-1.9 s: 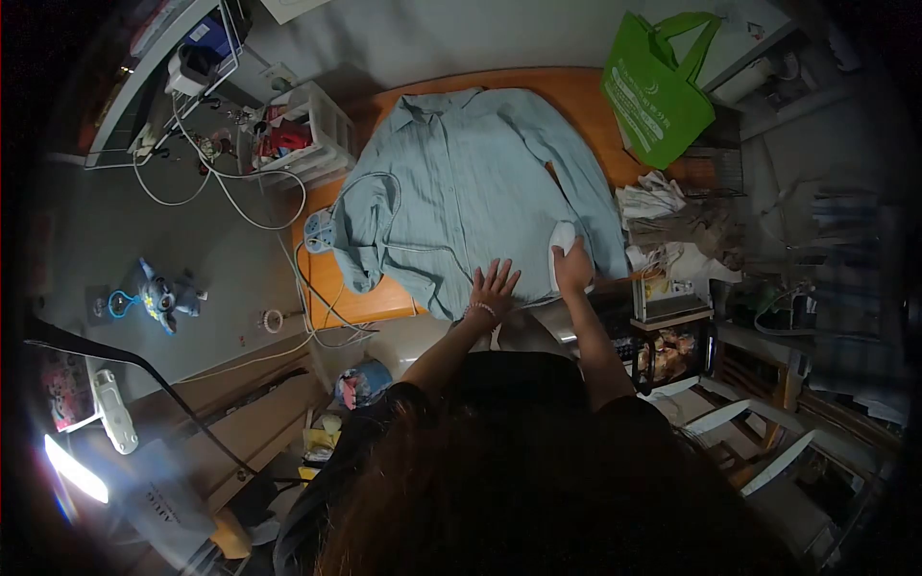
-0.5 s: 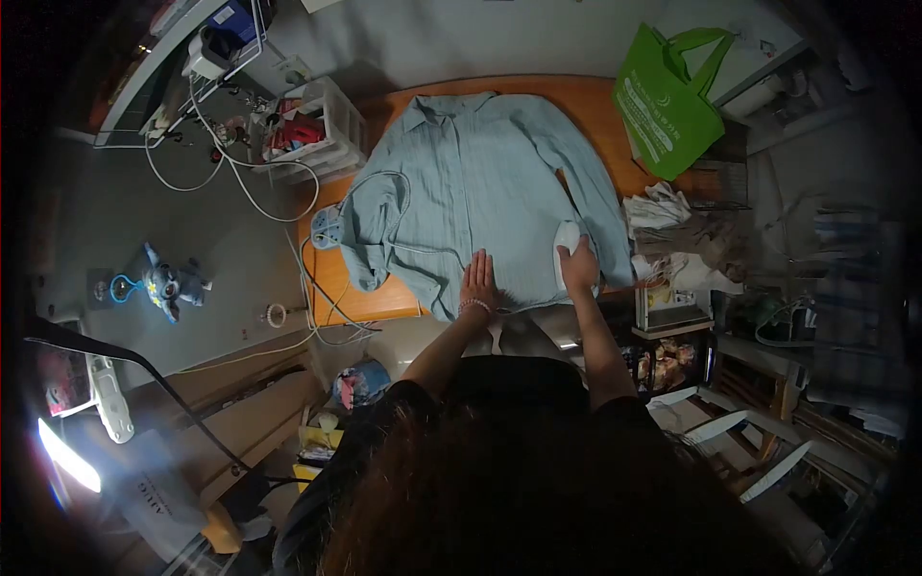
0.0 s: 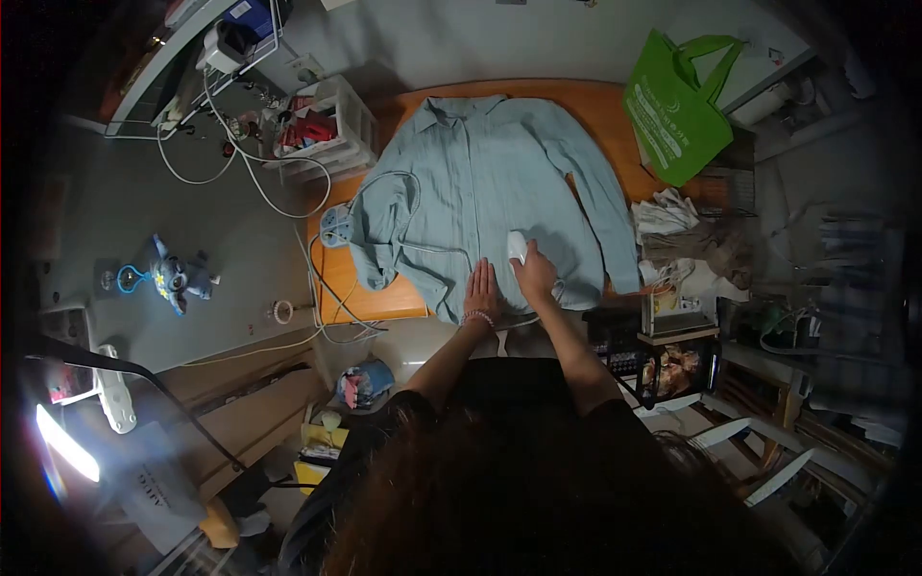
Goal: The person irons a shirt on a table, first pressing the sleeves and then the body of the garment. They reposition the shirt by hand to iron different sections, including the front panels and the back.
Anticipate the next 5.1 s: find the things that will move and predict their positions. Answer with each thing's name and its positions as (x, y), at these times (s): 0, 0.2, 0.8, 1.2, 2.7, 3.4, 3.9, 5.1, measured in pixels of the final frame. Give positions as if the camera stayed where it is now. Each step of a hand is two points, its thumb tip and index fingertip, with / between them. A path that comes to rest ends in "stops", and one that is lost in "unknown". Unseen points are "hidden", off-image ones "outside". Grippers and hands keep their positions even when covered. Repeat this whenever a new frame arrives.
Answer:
white electric iron: (520, 256) (531, 250) (568, 254) (513, 253) (514, 253) (571, 249) (516, 268) (515, 267)
right hand: (512, 260)/(530, 246) (523, 251)/(543, 236) (557, 252)/(577, 245) (506, 256)/(523, 244) (505, 257)/(523, 242) (565, 247)/(587, 237) (509, 273)/(526, 261) (509, 271)/(528, 260)

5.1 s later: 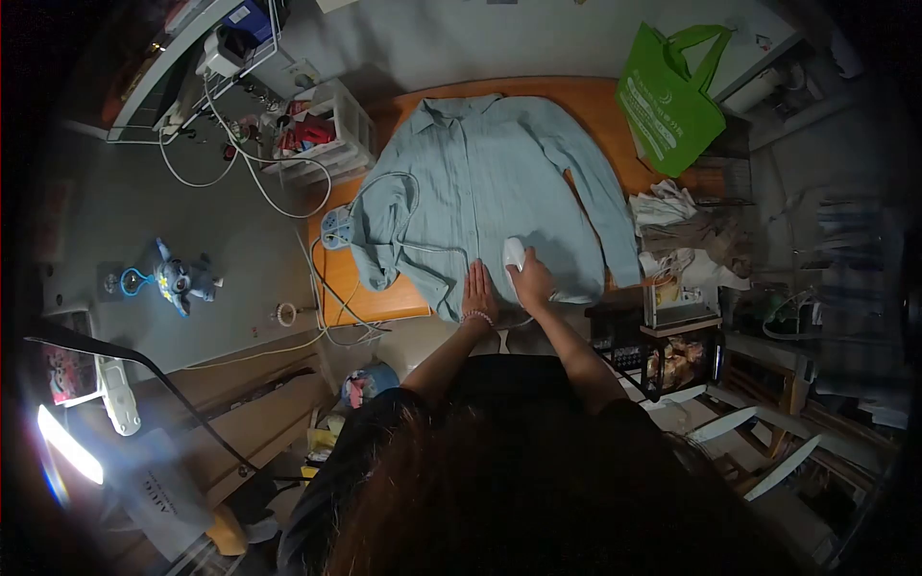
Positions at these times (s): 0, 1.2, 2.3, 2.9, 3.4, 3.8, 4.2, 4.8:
white electric iron: (516, 262) (570, 258) (562, 282) (580, 316) (593, 295) (572, 253) (587, 236) (597, 266)
right hand: (510, 266)/(528, 255) (562, 255)/(582, 250) (555, 284)/(576, 281) (575, 316)/(588, 320) (608, 285)/(607, 285) (587, 246)/(576, 244) (600, 228)/(581, 222) (613, 261)/(606, 258)

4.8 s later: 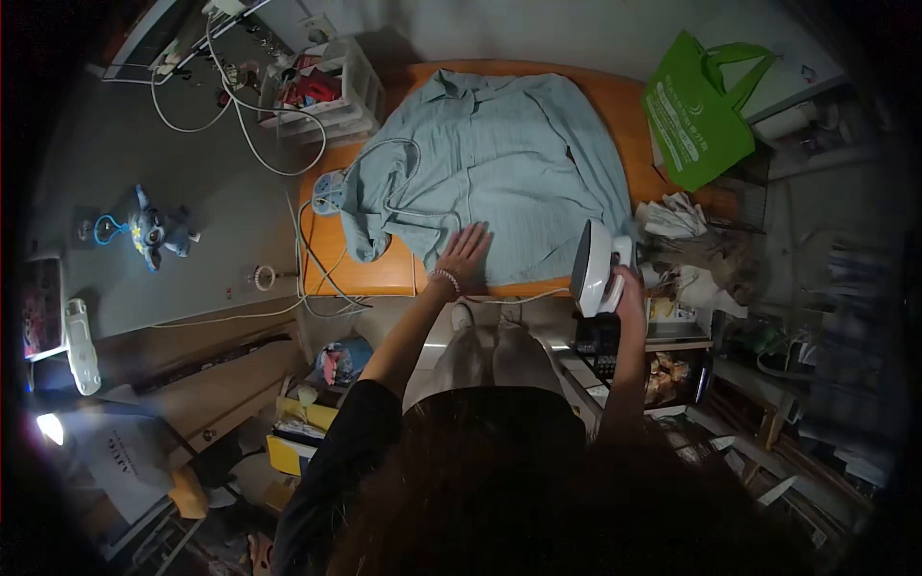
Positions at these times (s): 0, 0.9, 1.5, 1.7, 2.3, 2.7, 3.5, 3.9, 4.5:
white electric iron: (598, 269) (492, 259) (528, 254) (546, 252) (539, 251) (489, 251) (544, 246) (552, 247) (575, 247)
left hand: (482, 277)/(487, 233) (470, 284)/(467, 248) (467, 281)/(466, 247) (463, 279)/(466, 246) (469, 282)/(466, 250) (469, 287)/(469, 259) (469, 279)/(468, 255) (452, 282)/(455, 272) (472, 269)/(469, 250)
right hand: (615, 267)/(607, 262) (487, 262)/(509, 252) (522, 252)/(546, 241) (538, 248)/(564, 239) (532, 248)/(552, 246) (482, 251)/(501, 243) (539, 243)/(557, 241) (546, 242)/(565, 240) (568, 240)/(589, 238)

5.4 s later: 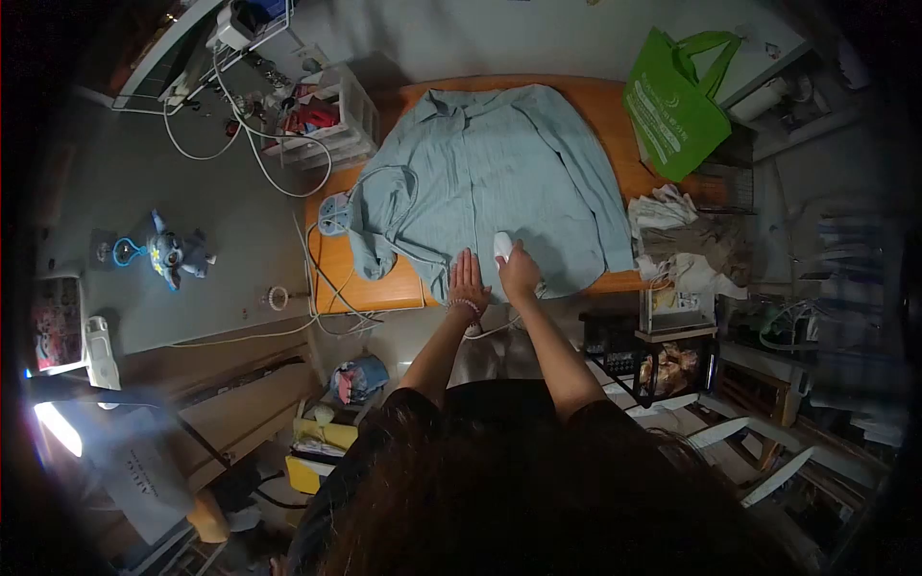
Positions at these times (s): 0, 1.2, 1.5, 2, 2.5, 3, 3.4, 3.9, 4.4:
white electric iron: (504, 253) (551, 244) (501, 238) (536, 216) (552, 208) (540, 240) (540, 217) (543, 224) (555, 243)
right hand: (498, 257)/(515, 249) (545, 239)/(564, 234) (495, 242)/(511, 232) (529, 216)/(546, 208) (545, 202)/(561, 195) (533, 239)/(552, 229) (534, 216)/(551, 209) (538, 220)/(553, 215) (553, 236)/(566, 226)

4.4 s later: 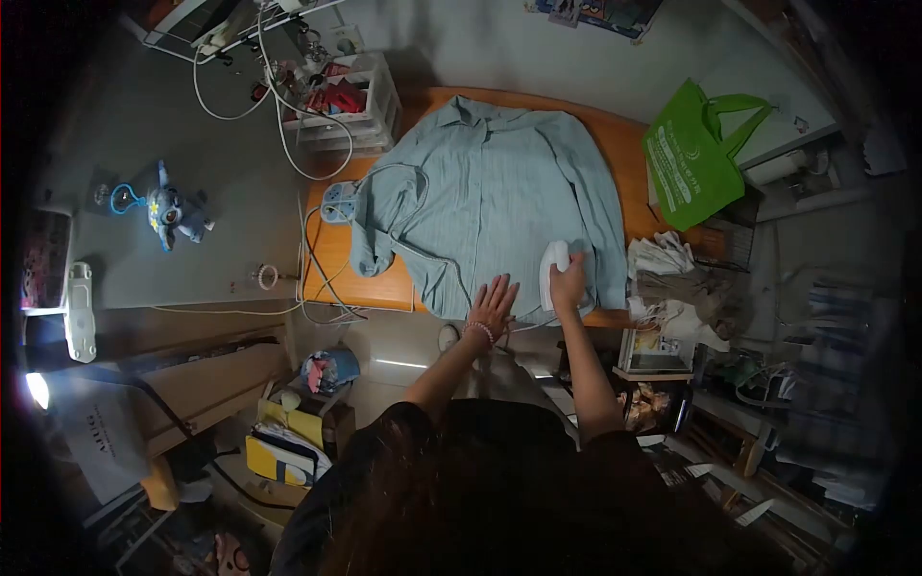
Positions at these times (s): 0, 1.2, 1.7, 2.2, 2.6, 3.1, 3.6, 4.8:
white electric iron: (555, 271) (553, 256) (567, 286) (566, 323) (565, 329) (559, 331) (552, 332) (550, 330)
left hand: (511, 317)/(511, 283) (489, 324)/(483, 290) (524, 312)/(520, 283) (564, 349)/(572, 312) (562, 344)/(570, 315) (547, 340)/(560, 311) (535, 337)/(543, 319) (537, 340)/(552, 316)
right hand: (553, 264)/(568, 256) (546, 258)/(569, 242) (591, 272)/(597, 267) (593, 316)/(600, 301) (592, 318)/(598, 302) (581, 314)/(584, 297) (569, 318)/(573, 301) (575, 317)/(581, 300)

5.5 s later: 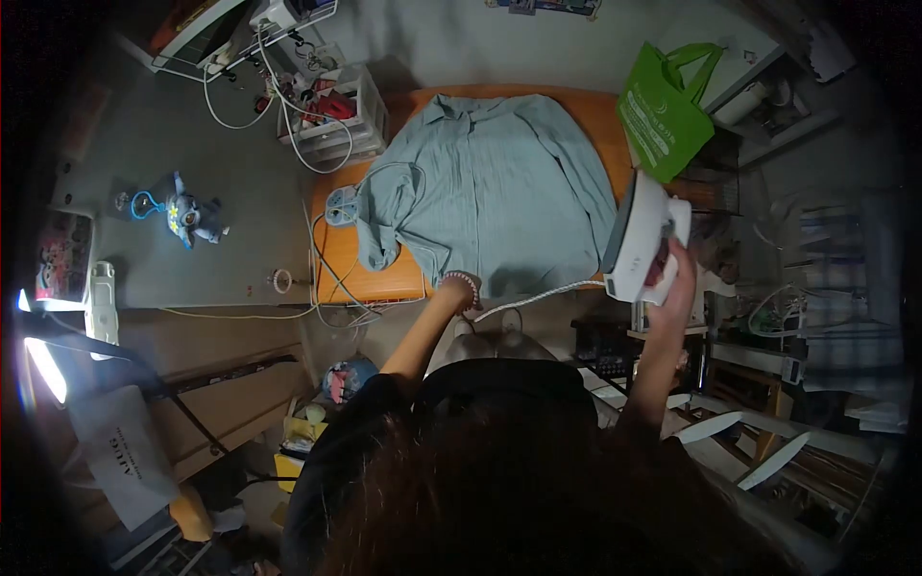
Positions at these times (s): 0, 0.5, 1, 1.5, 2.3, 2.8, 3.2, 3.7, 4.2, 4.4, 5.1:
white electric iron: (644, 240) (514, 244) (500, 245) (500, 244) (501, 244) (506, 251) (505, 251) (509, 233) (507, 239) (505, 228) (498, 228)
left hand: (483, 311)/(466, 301) (494, 326)/(482, 288) (501, 315)/(475, 269) (496, 313)/(477, 271) (494, 315)/(480, 275) (490, 310)/(479, 271) (473, 301)/(478, 272) (472, 301)/(479, 271) (479, 304)/(492, 279) (491, 316)/(507, 292) (490, 305)/(494, 291)
right hand: (673, 243)/(668, 229) (512, 240)/(527, 227) (496, 244)/(512, 226) (495, 246)/(512, 225) (495, 246)/(512, 226) (530, 251)/(531, 249) (505, 266)/(517, 256) (529, 244)/(532, 228) (526, 240)/(521, 223) (523, 228)/(520, 214) (513, 236)/(510, 215)

